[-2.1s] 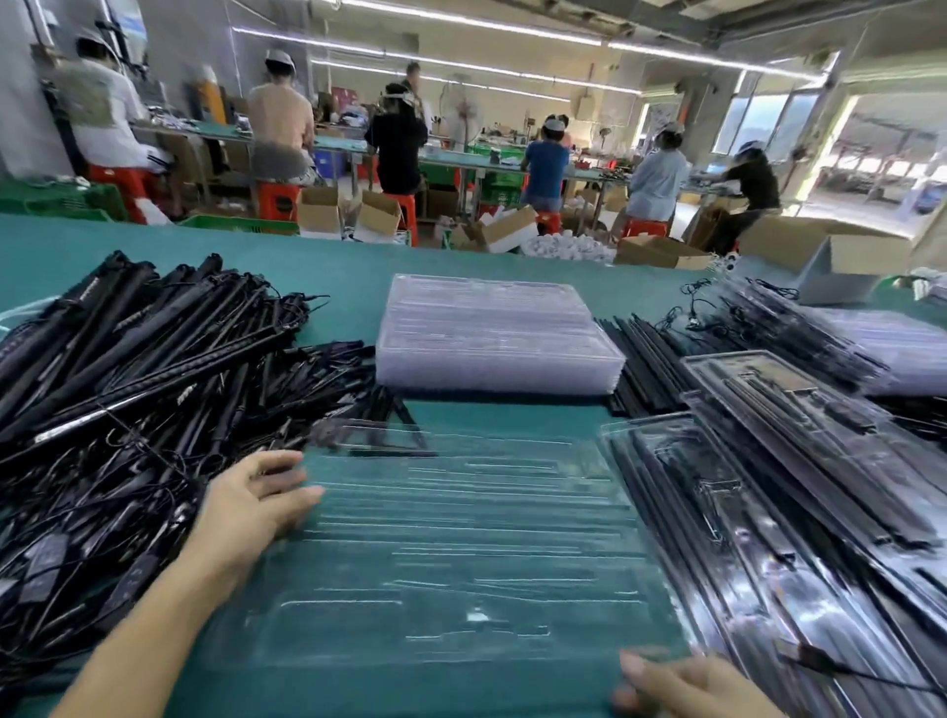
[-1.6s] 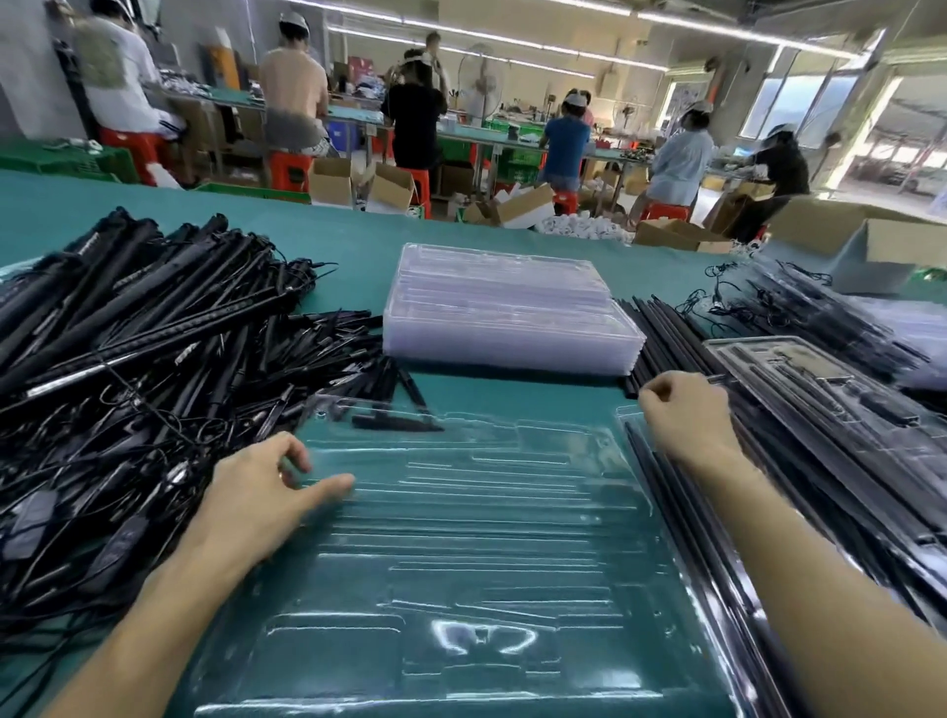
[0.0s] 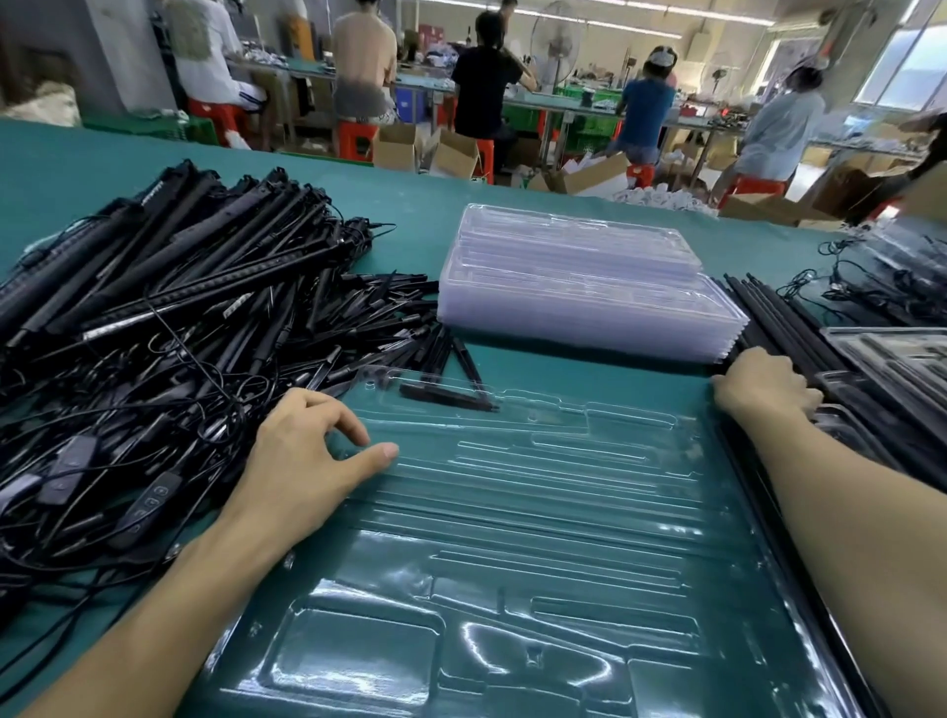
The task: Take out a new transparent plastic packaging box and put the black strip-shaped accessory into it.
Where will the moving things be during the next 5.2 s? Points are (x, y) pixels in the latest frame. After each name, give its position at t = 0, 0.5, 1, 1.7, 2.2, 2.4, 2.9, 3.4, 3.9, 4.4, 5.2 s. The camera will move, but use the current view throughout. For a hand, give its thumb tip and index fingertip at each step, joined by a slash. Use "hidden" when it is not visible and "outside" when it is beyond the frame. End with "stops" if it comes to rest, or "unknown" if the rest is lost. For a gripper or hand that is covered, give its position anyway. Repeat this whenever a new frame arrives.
clear plastic clamshell box: (525, 555) (514, 558) (509, 562) (502, 552) stops
long black rod: hidden hidden (641, 389) (542, 475) (521, 399) (421, 413) (472, 326) (535, 487) (514, 505) (515, 515) (506, 513)
left hand: (392, 452)/(366, 451) (394, 448)/(368, 450) (302, 410)/(353, 395) (349, 426)/(366, 428) (385, 394)/(318, 352) (417, 381)/(438, 408) (464, 311)/(485, 313) (508, 491)/(527, 461) (490, 500)/(501, 482) (461, 491)/(462, 492) (460, 488)/(440, 497)

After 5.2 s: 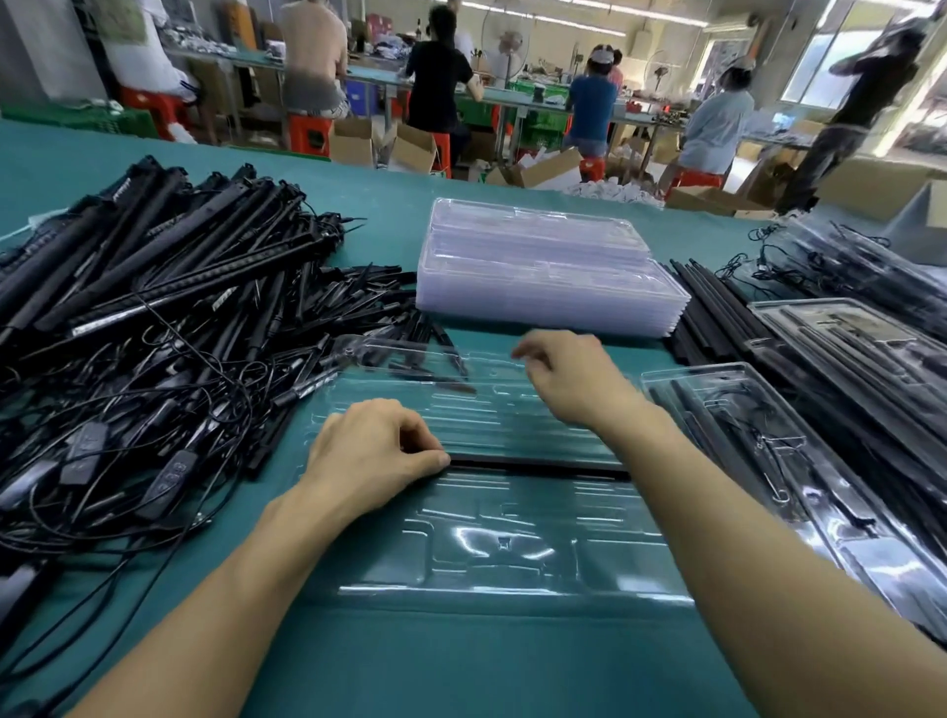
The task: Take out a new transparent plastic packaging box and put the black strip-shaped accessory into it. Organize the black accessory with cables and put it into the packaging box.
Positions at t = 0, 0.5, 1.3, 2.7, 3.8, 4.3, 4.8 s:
long black rod: (496, 465) (477, 449) stops
short black pointed spike: (450, 349) (448, 351) (505, 341) (548, 512) (558, 502) stops
black light bar with cable: (195, 284) (195, 284) (195, 284) (195, 284) (245, 284) (534, 277) (750, 254)
left hand: (451, 451)/(435, 459) (452, 469)/(428, 466) (443, 450)/(417, 454) (443, 451)/(422, 456) (363, 276)/(357, 254) (581, 371)/(596, 383) (490, 369)/(528, 313)
right hand: (536, 361)/(511, 357) (445, 343)/(451, 357) (518, 335)/(505, 304) (569, 525)/(554, 509) (555, 530)/(553, 496) (600, 353)/(575, 328) (675, 313)/(695, 299)

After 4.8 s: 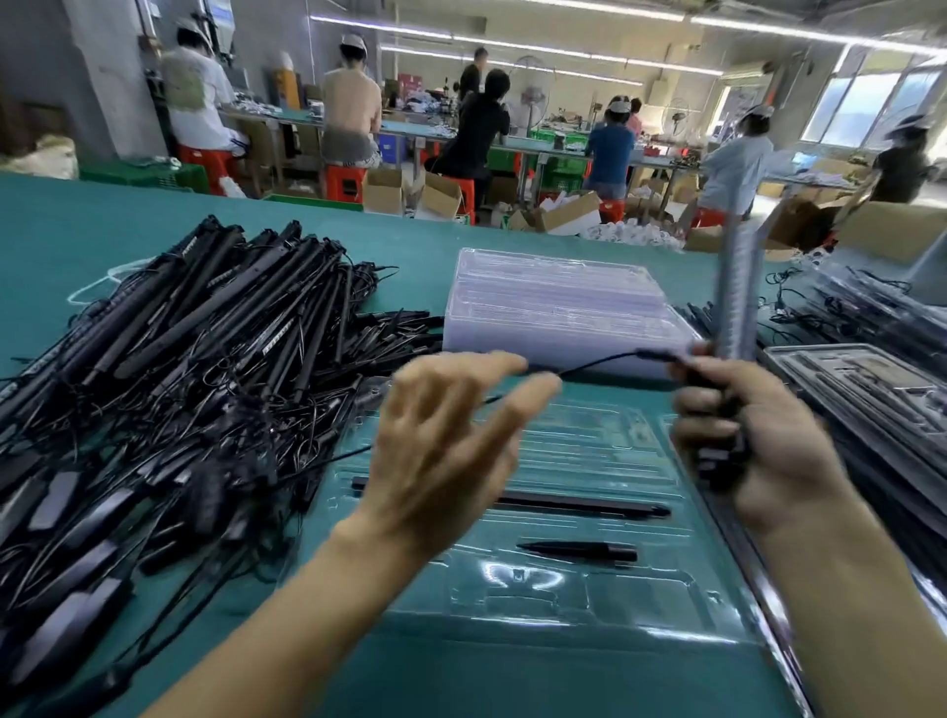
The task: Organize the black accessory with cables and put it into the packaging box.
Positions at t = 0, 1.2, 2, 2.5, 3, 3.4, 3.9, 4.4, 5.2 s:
black light bar with cable: (732, 326) (466, 345) (548, 304) (734, 309) (755, 301) (505, 435) (502, 413) (565, 349) (776, 358)
black USB cable with inline switch: hidden hidden hidden (441, 478) (487, 520) (473, 528) (482, 470) (511, 406) (391, 406)
left hand: (511, 415)/(544, 368) (404, 421)/(403, 363) (408, 434)/(391, 405) (283, 378)/(283, 391) (363, 431)/(355, 425) (408, 573)/(409, 483) (410, 486)/(391, 450) (361, 411)/(362, 407) (274, 370)/(246, 404)
right hand: (680, 365)/(698, 353) (393, 453)/(426, 411) (506, 372)/(517, 369) (704, 285)/(719, 304) (701, 310)/(730, 319) (473, 504)/(511, 447) (472, 466)/(526, 492) (519, 391)/(540, 411) (719, 333)/(716, 322)

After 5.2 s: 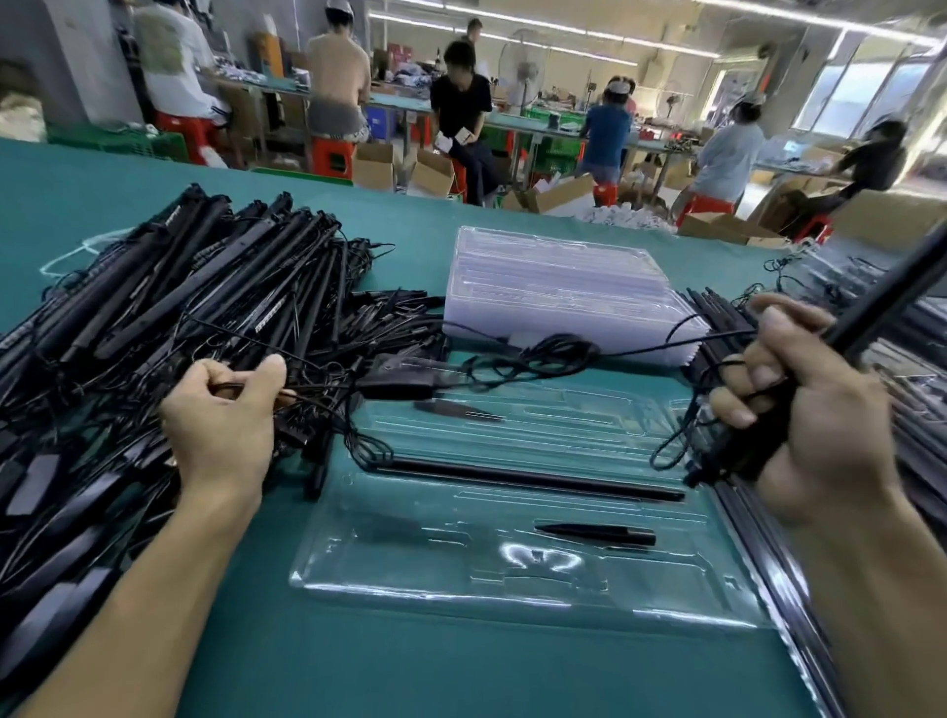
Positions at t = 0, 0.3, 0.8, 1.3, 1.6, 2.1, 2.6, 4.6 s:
black light bar with cable: (843, 340) (635, 328) (364, 423) (469, 327) (579, 305) hidden hidden (715, 335)
black USB cable with inline switch: (397, 388) (365, 466) (320, 517) (364, 459) (333, 441) hidden hidden (235, 463)
left hand: (273, 349)/(242, 385) (259, 334)/(236, 387) (247, 329)/(245, 378) (275, 337)/(221, 363) (225, 370)/(196, 379) unknown
right hand: (748, 316)/(747, 304) (567, 401)/(537, 358) (352, 472)/(336, 404) (415, 345)/(443, 367) (524, 299)/(558, 331) unknown

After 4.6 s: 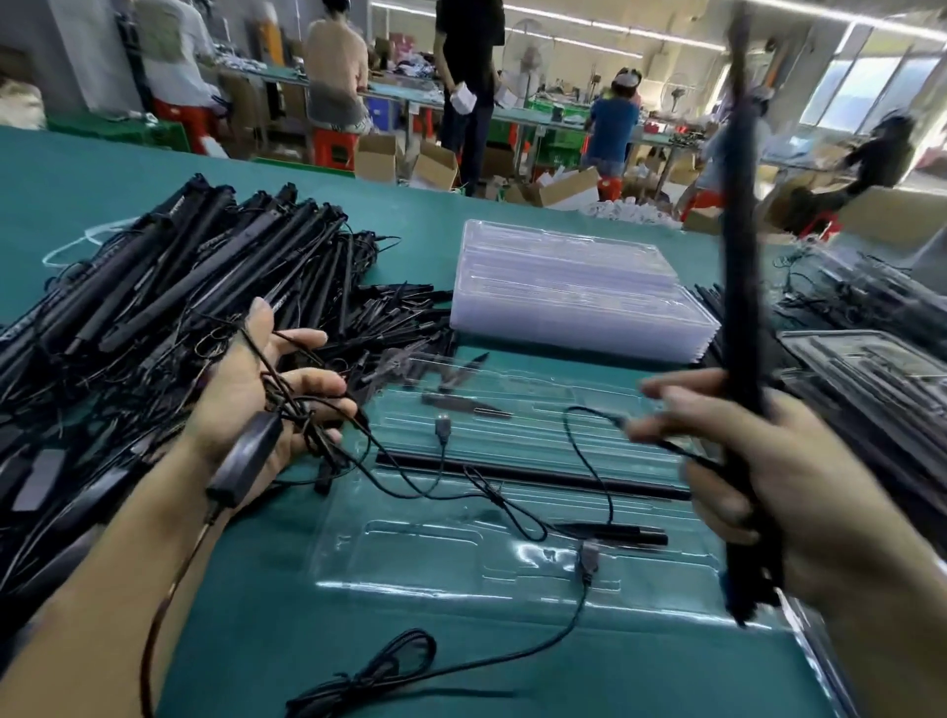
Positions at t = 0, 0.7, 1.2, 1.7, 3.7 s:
black light bar with cable: (744, 333) (456, 303) (416, 320) (779, 210) (576, 292)
black USB cable with inline switch: (246, 459) (326, 423) (331, 455) (170, 598) hidden
left hand: (257, 301)/(324, 340) (336, 347)/(354, 371) (388, 394)/(333, 413) (352, 442)/(260, 431) (312, 397)/(270, 408)
right hand: (660, 407)/(635, 388) (389, 370)/(408, 382) (374, 387)/(382, 398) (722, 172)/(718, 207) (512, 294)/(533, 313)

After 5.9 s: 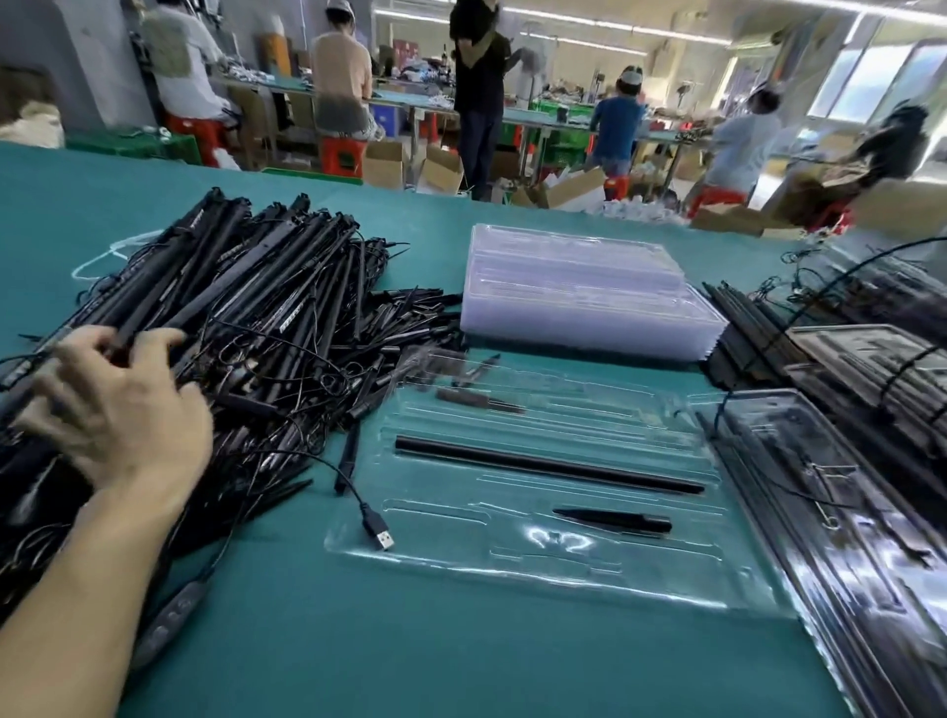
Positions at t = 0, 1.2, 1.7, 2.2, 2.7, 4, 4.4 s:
black light bar with cable: hidden (845, 417) (702, 467) (613, 391) (519, 282) (541, 377) (498, 445)

